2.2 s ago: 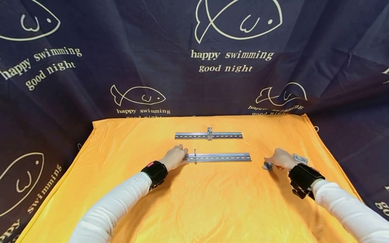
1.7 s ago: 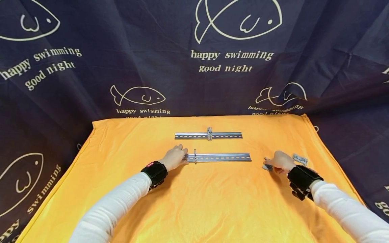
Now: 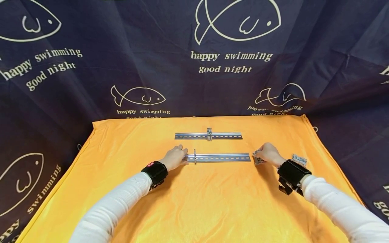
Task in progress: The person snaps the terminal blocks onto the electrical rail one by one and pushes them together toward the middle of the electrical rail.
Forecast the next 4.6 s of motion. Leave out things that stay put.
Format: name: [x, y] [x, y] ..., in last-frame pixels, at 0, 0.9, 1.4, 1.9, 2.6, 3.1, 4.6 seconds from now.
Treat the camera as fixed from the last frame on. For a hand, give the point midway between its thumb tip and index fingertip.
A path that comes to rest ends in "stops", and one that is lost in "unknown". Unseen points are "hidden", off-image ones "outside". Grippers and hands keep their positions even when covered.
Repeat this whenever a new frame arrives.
gray terminal block: [257, 158] [233, 155] [220, 154] [211, 157] [204, 159] [203, 159] hidden
right hand: [257, 158] [231, 152] [220, 152] [209, 154] [202, 156] [201, 157] unknown

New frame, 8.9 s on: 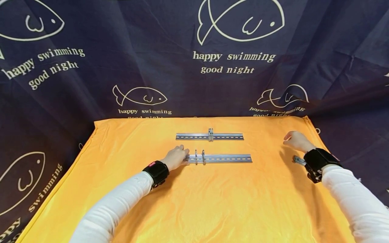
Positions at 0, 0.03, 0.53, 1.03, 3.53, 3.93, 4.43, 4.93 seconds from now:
gray terminal block: [298, 161] [298, 161] [298, 161] [298, 161] [294, 157] [282, 154] [268, 151] [252, 152]
right hand: [285, 142] [286, 142] [297, 149] [299, 157] [293, 157] [281, 154] [267, 151] [251, 151]

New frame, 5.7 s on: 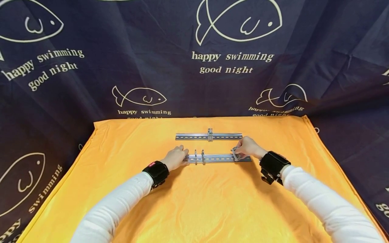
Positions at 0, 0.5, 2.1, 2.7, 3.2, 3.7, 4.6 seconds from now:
gray terminal block: [236, 154] hidden [213, 158] stops

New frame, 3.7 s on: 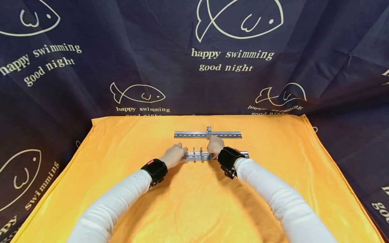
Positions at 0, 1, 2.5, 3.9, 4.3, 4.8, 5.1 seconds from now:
left hand: [185, 159] [184, 159] [185, 159] [203, 148] [209, 151] [211, 152] [211, 154]

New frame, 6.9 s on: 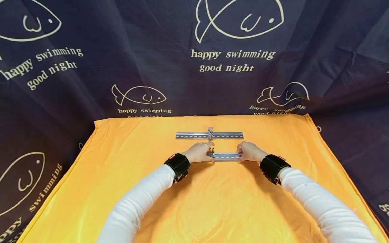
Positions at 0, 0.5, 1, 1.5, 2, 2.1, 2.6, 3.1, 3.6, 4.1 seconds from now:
gray terminal block: hidden hidden [200, 154] [201, 154] [201, 154] [202, 154] [208, 155] [211, 156] stops
left hand: [213, 153] [208, 152] [205, 153] [203, 155] [203, 156] [204, 156] [208, 155] [211, 155] stops

